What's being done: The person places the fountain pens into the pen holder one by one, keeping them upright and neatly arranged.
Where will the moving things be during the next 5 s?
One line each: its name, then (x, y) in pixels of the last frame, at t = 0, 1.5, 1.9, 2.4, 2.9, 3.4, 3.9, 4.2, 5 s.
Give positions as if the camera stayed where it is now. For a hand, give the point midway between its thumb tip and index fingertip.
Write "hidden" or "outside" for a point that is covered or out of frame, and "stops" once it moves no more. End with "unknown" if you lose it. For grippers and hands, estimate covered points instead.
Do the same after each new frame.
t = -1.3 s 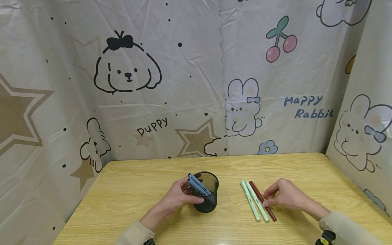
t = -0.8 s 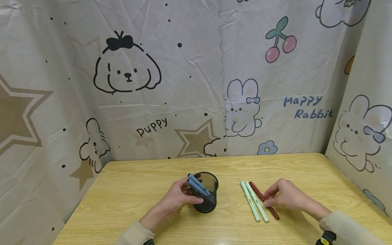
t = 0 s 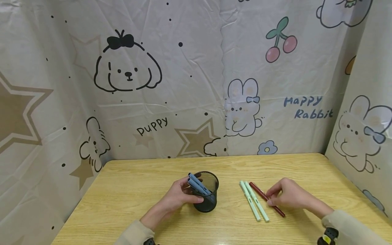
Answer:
dark red fountain pen: (267, 199) (269, 198) (269, 199) (271, 199) (271, 198) (270, 197) (268, 195) (266, 193) (260, 189)
right hand: (264, 198) (263, 197) (264, 197) (266, 198) (265, 197) (264, 196) (263, 193) (262, 191) (255, 188)

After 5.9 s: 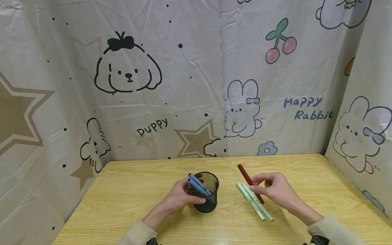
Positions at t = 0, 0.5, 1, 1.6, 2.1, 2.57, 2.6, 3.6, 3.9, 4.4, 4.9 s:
dark red fountain pen: (251, 184) (244, 180) (237, 175) (227, 169) (219, 164) (212, 164) (212, 165) (208, 175) (209, 175) (208, 176) (203, 183)
right hand: (247, 183) (241, 180) (235, 175) (224, 171) (216, 166) (211, 166) (210, 166) (206, 173) (207, 173) (206, 174) (215, 169)

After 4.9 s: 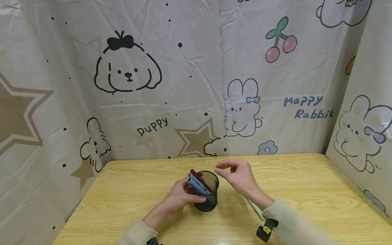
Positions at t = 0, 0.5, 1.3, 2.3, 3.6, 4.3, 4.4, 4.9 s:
right hand: (215, 168) (238, 169) (252, 184) (252, 198) (256, 197) stops

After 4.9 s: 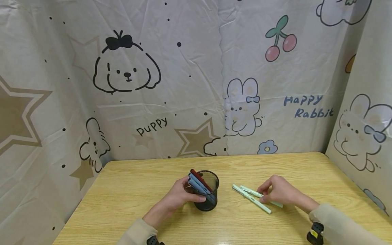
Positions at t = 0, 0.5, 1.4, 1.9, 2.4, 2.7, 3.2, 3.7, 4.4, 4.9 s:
mint green fountain pen: (262, 196) (262, 196) (261, 190) (259, 187) (256, 184) (254, 183) (249, 183) (245, 182) (237, 179) (232, 173)
right hand: (256, 197) (256, 196) (256, 190) (254, 185) (251, 183) (249, 181) (245, 182) (241, 181) (234, 177) (229, 173)

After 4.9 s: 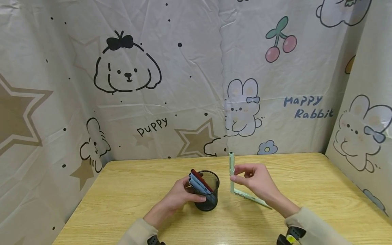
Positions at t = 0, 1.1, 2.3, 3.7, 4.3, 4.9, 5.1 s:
mint green fountain pen: (232, 173) (212, 168) (207, 180) (202, 191) stops
right hand: (229, 173) (209, 169) (205, 180) (245, 186) (248, 195) (246, 197) (246, 198)

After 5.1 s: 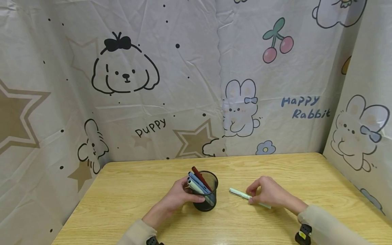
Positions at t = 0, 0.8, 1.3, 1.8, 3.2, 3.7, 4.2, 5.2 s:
mint green fountain pen: (251, 198) (251, 200) (251, 199) (252, 200) (247, 193) (245, 190) (243, 187) (230, 174)
right hand: (245, 198) (245, 200) (245, 200) (246, 201) (242, 193) (241, 189) (239, 185) (227, 174)

